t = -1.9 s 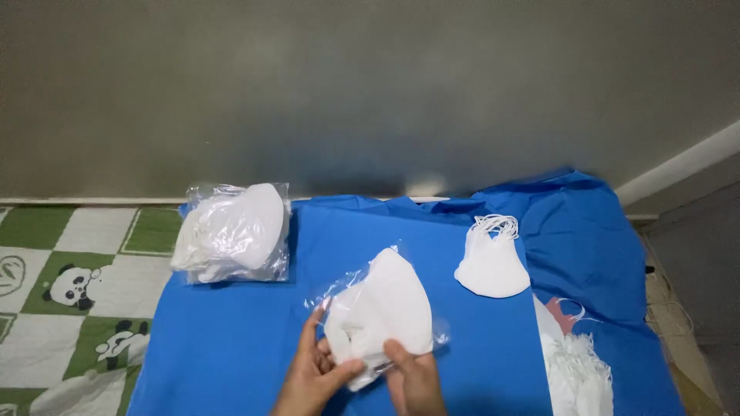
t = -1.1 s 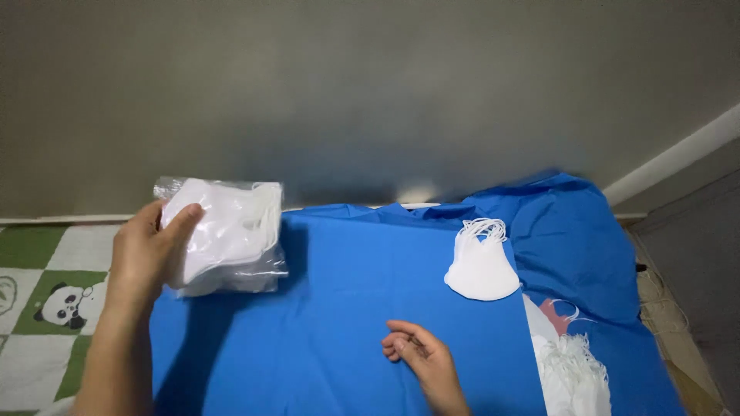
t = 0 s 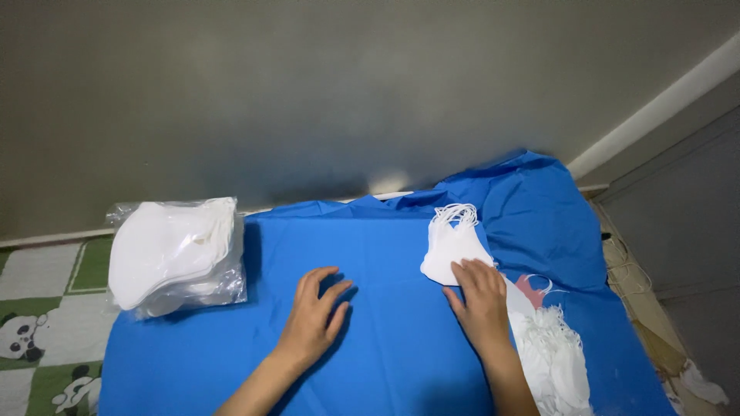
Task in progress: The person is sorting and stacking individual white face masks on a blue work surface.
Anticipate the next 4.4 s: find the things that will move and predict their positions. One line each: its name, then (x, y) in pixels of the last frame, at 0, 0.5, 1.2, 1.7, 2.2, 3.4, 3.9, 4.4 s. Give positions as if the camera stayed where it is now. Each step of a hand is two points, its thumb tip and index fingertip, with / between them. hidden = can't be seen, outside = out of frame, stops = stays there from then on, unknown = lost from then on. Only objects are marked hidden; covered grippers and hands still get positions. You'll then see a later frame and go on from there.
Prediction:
white face mask: (456, 252) (455, 251) (442, 293) (372, 278) (369, 252) (369, 252) hidden hidden
white face mask: hidden hidden (458, 253) (458, 253) (458, 253) (395, 283) (370, 271) (373, 270)
left hand: (347, 302)/(349, 282) (340, 301)/(342, 282) (377, 331)/(341, 252) (326, 268)/(325, 258) (328, 261)/(324, 241) (350, 277)/(356, 264) (326, 258)/(326, 253) (329, 261)/(325, 247)
right hand: (446, 289)/(454, 265) (456, 284)/(451, 270) (472, 316)/(470, 302) (403, 272)/(407, 252) (418, 278)/(422, 257) (424, 284)/(431, 264) (396, 266)/(398, 246) (414, 274)/(417, 251)

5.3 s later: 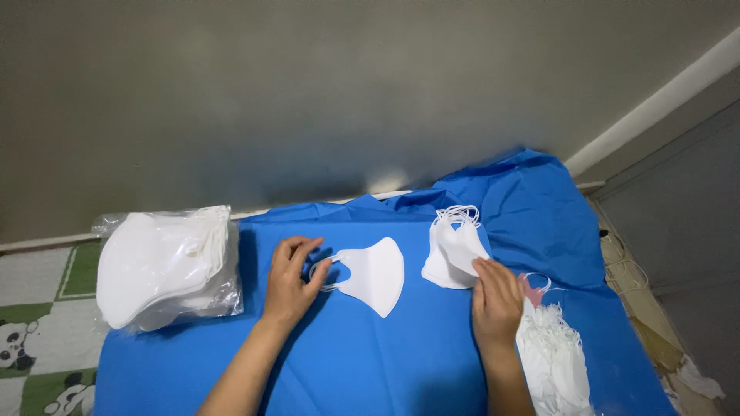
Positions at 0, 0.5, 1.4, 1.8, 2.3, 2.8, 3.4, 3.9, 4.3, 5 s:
white face mask: (461, 248) (386, 276) (371, 274) (374, 276) (374, 276) (374, 276) (374, 276) (374, 276) hidden hidden
white face mask: hidden (460, 252) (460, 252) (460, 252) (460, 252) (458, 252) (456, 256) (375, 319) (366, 291) (354, 299)
left hand: (328, 260)/(322, 239) (344, 278)/(348, 248) (329, 266)/(329, 252) (327, 258)/(326, 250) (324, 258)/(326, 250) (323, 257)/(326, 249) (325, 258)/(327, 248) (352, 293)/(354, 249) (330, 267)/(334, 249) (334, 267)/(334, 252)
right hand: (478, 278)/(476, 263) (417, 274)/(414, 265) (392, 271)/(397, 253) (438, 281)/(446, 259) (448, 279)/(450, 259) (453, 276)/(456, 257) (469, 270)/(463, 260) (415, 285)/(410, 275) (400, 270)/(407, 247) (454, 280)/(455, 253)

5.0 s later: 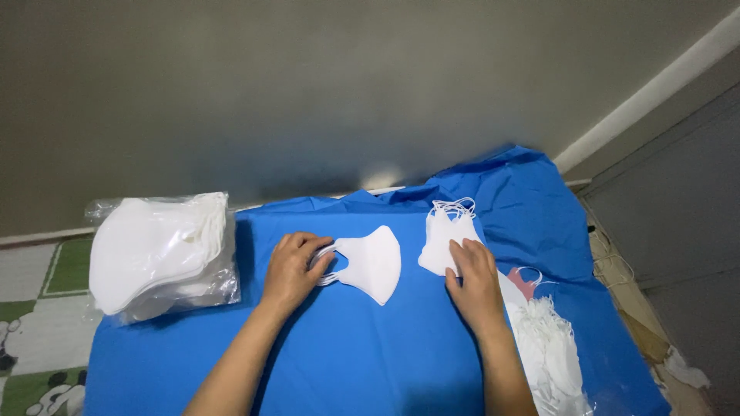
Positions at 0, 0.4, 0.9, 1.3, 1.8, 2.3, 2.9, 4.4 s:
white face mask: (447, 240) (447, 240) (459, 233) (455, 235) (479, 239) (384, 267) (370, 264) (374, 264)
white face mask: hidden hidden hidden hidden hidden (457, 247) (457, 247) (446, 259)
left hand: (332, 256)/(331, 242) (329, 255)/(330, 242) (330, 254)/(331, 241) (329, 256)/(331, 241) (335, 254)/(328, 226) (339, 258)/(344, 237) (326, 256)/(333, 245) (338, 255)/(335, 227)
right hand: (451, 268)/(452, 242) (446, 271)/(456, 243) (475, 255)/(472, 240) (462, 258)/(457, 250) (504, 257)/(498, 248) (418, 270)/(421, 253) (397, 266)/(393, 246) (469, 268)/(467, 253)

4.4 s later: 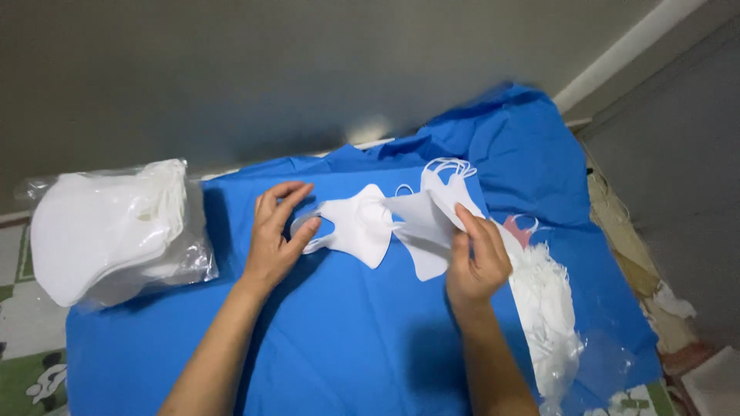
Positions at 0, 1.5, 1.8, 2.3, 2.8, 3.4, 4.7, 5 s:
white face mask: (435, 217) (357, 221) (348, 218) (348, 218) (348, 218) (348, 218) hidden hidden
white face mask: (425, 257) (425, 257) (425, 257) (430, 240) (442, 225) (383, 241) (362, 223) (362, 223)
left hand: (318, 218)/(312, 187) (311, 218)/(315, 207) (312, 215)/(312, 201) (311, 218)/(313, 204) (316, 217)/(310, 193) (332, 234)/(339, 215) (314, 218)/(314, 202) (312, 217)/(314, 203)
right hand: (461, 224)/(458, 207) (398, 220)/(392, 198) (452, 273)/(434, 246) (447, 274)/(437, 249) (469, 260)/(464, 232) (415, 239)/(425, 206) (439, 231)/(444, 209) (440, 227)/(441, 212)

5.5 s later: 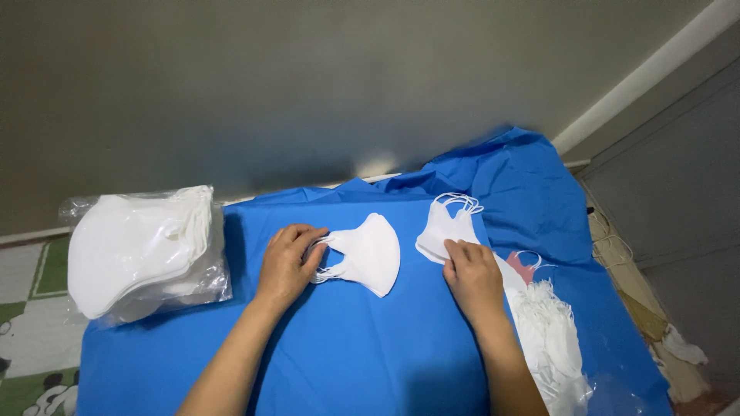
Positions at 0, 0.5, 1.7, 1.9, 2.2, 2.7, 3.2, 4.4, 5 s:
white face mask: (447, 231) (456, 242) (374, 253) (380, 251) (380, 251) (380, 251) (380, 251) hidden hidden
white face mask: hidden (454, 239) (454, 239) (454, 239) (454, 239) (454, 235) (400, 283) (370, 256) (367, 255)
left hand: (323, 246)/(326, 232) (338, 253)/(324, 205) (325, 251)/(332, 238) (326, 252)/(330, 235) (326, 253)/(330, 235) (324, 256)/(334, 236) (374, 301)/(361, 221) (319, 254)/(323, 237) (326, 259)/(331, 236)
right hand: (450, 258)/(448, 243) (491, 265)/(487, 245) (389, 253)/(393, 237) (413, 252)/(415, 233) (444, 272)/(449, 249) (460, 261)/(454, 238) (441, 284)/(435, 269) (393, 250)/(394, 232) (386, 251)/(390, 232)

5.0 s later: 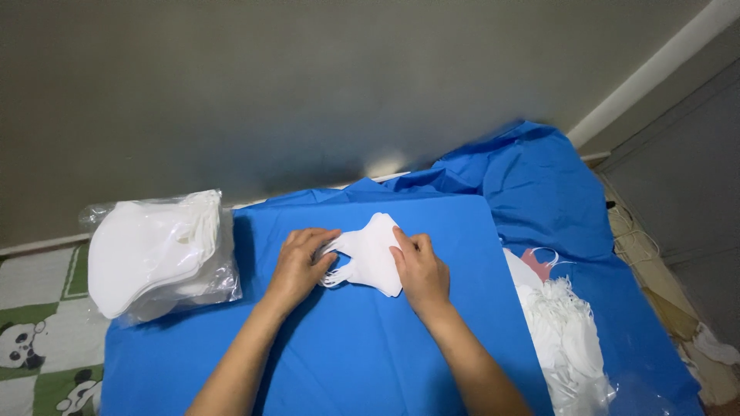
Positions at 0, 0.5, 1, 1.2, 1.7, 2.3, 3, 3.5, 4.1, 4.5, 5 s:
bundle of white face masks: hidden hidden (562, 329) (562, 329) (561, 329) (534, 250) (476, 237) stops
white face mask: hidden hidden hidden hidden hidden (525, 249) (472, 234) (471, 232) (455, 252) (396, 258) (376, 257)
left hand: (333, 258)/(338, 235) (342, 252)/(338, 222) (337, 251)/(334, 224) (336, 252)/(333, 225) (337, 251)/(335, 225) (336, 253)/(335, 230) (337, 253)/(337, 233) (337, 254)/(337, 234) (346, 254)/(343, 222) (347, 266)/(346, 242) (325, 260)/(330, 236)
right hand: (393, 250)/(397, 231) (554, 292)/(564, 279) (548, 333)/(596, 329) (573, 328)/(595, 330) (578, 336)/(599, 337) (529, 280)/(527, 257) (482, 239)/(500, 223) (494, 233)/(501, 228) (487, 261)/(503, 244) (435, 256)/(431, 237) (410, 259)/(400, 245)

